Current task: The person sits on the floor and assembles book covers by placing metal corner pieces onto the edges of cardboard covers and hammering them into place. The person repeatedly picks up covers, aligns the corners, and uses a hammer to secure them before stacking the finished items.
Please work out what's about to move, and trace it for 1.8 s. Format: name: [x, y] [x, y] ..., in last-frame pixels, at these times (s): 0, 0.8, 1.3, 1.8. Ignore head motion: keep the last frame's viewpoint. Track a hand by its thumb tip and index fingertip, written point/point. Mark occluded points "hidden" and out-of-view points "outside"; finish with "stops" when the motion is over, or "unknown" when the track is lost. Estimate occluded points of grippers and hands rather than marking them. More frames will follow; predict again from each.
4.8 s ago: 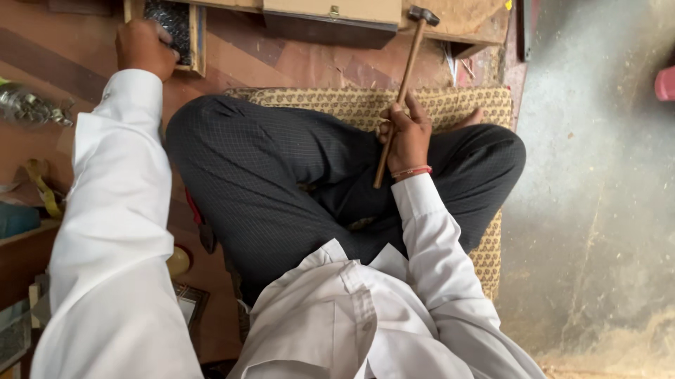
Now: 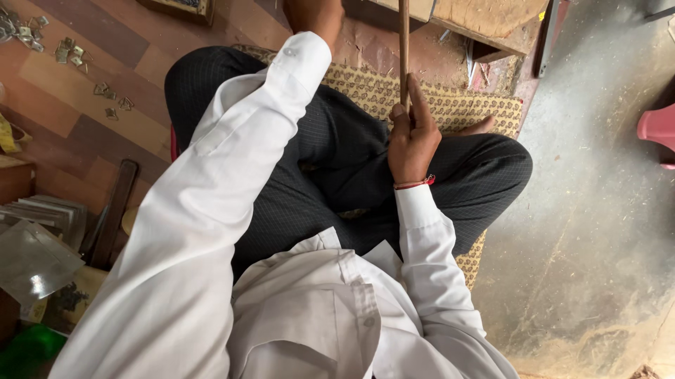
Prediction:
small wooden-handled hammer: [404, 63] [383, 37] [387, 42] [393, 43]
right hand: [399, 109]/[414, 78] [396, 97]/[406, 66] [393, 105]/[400, 70] [390, 101]/[397, 74]

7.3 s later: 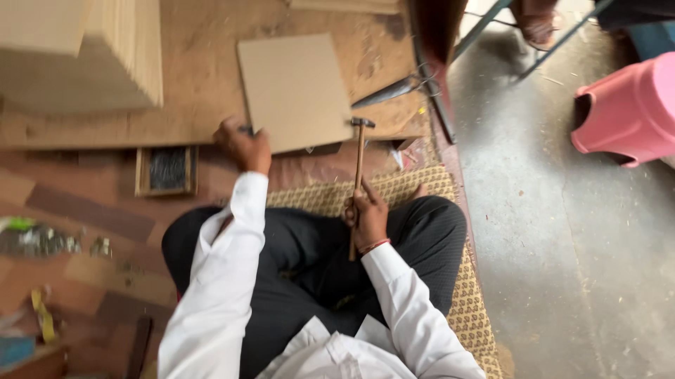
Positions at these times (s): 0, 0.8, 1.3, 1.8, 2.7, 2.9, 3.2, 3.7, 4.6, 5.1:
small wooden-handled hammer: [359, 179] [365, 186] [373, 177] [370, 173] [361, 183] [363, 184] [385, 123] [361, 117] stops
tan cardboard cover: [295, 92] [320, 84] outside hidden hidden hidden hidden hidden hidden hidden
tan cardboard cover: [37, 21] [37, 21] [37, 21] [37, 21] [92, 75] [102, 85] [117, 100] [268, 98] [317, 62] [309, 69]
large metal scissors: [397, 89] [397, 89] [397, 89] [397, 89] [397, 89] [397, 89] [397, 89] [397, 91] [477, 159] [468, 203]
left hand: [267, 128]/[241, 117] [284, 123]/[280, 110] outside outside unknown
right hand: [356, 193]/[359, 176] [372, 186]/[382, 175] [409, 126]/[404, 121] [394, 118]/[389, 114] [353, 197]/[367, 181] [350, 206]/[354, 194] [378, 151]/[380, 136] [402, 101]/[396, 79] [466, 161]/[466, 149] [463, 207]/[468, 197]

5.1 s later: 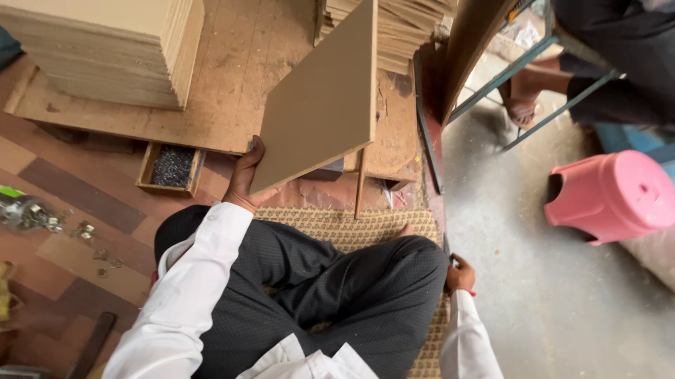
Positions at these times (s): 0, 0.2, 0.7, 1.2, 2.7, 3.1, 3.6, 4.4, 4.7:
tan cardboard cover: [320, 103] [303, 103] [241, 89] [223, 91] [303, 124] [303, 135] [295, 115] stops
large metal scissors: [448, 253] [443, 259] [445, 273] [434, 217] [439, 245] stops
left hand: [256, 138]/[276, 142] [249, 137]/[269, 156] [249, 145]/[269, 154] [265, 143]/[302, 151] [274, 158]/[260, 133] [259, 153]/[251, 129] [264, 157]/[260, 140] [271, 154]/[258, 134] [270, 161]/[239, 135]
right hand: [444, 255]/[449, 246] [444, 254]/[445, 246] [443, 269]/[452, 272] [440, 221]/[444, 220] [309, 143]/[306, 141] [330, 161]/[334, 147] [328, 161]/[330, 152] [326, 178]/[332, 154] [290, 248]/[301, 234]

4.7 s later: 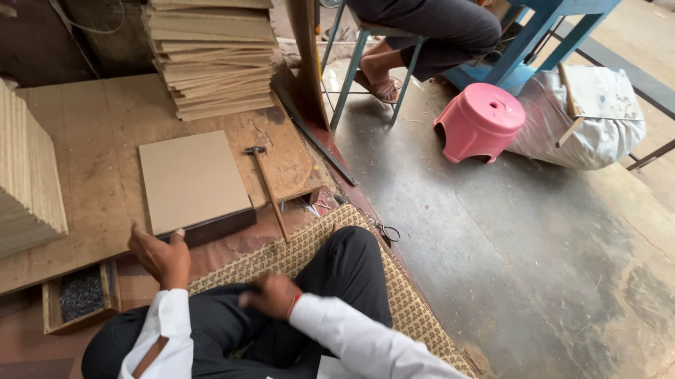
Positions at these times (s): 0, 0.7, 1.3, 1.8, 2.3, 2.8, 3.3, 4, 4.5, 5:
small metal hanger clip: hidden hidden hidden hidden hidden hidden hidden [246, 292] [245, 292] [209, 256]
left hand: [183, 227]/[140, 219] [216, 288]/[201, 271] [227, 301]/[217, 296] [137, 247]/[113, 229] unknown
right hand: [241, 292]/[246, 275] [203, 290]/[226, 297] [225, 314]/[235, 311] [247, 305]/[250, 293] [260, 328]/[254, 311] [248, 304]/[247, 292] [249, 301]/[247, 291] [247, 296]/[246, 285] [245, 295]/[244, 285] [208, 257]/[205, 259]

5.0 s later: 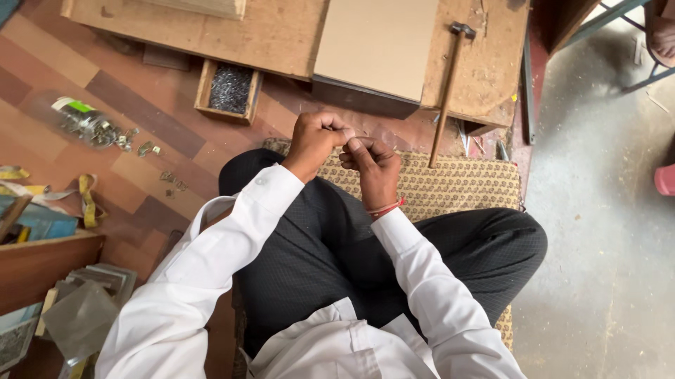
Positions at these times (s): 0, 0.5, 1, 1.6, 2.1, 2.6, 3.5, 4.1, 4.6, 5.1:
small metal hanger clip: [353, 140] [370, 85] [369, 82] [370, 83] [370, 82] [368, 82] [369, 84] stops
left hand: [349, 129]/[347, 132] [237, 102]/[243, 92] [233, 103]/[237, 100] [240, 94]/[238, 92] [246, 70]/[248, 70] [363, 71]/[365, 71] [366, 77]/[367, 80] stops
right hand: [353, 142]/[347, 140] [373, 85]/[367, 91] [370, 82]/[366, 89] [370, 83]/[368, 90] [371, 80]/[368, 88] [372, 77]/[368, 85] [375, 89]/[368, 89] [374, 91]/[368, 89] [375, 88]/[367, 89] [437, 106]/[432, 110]

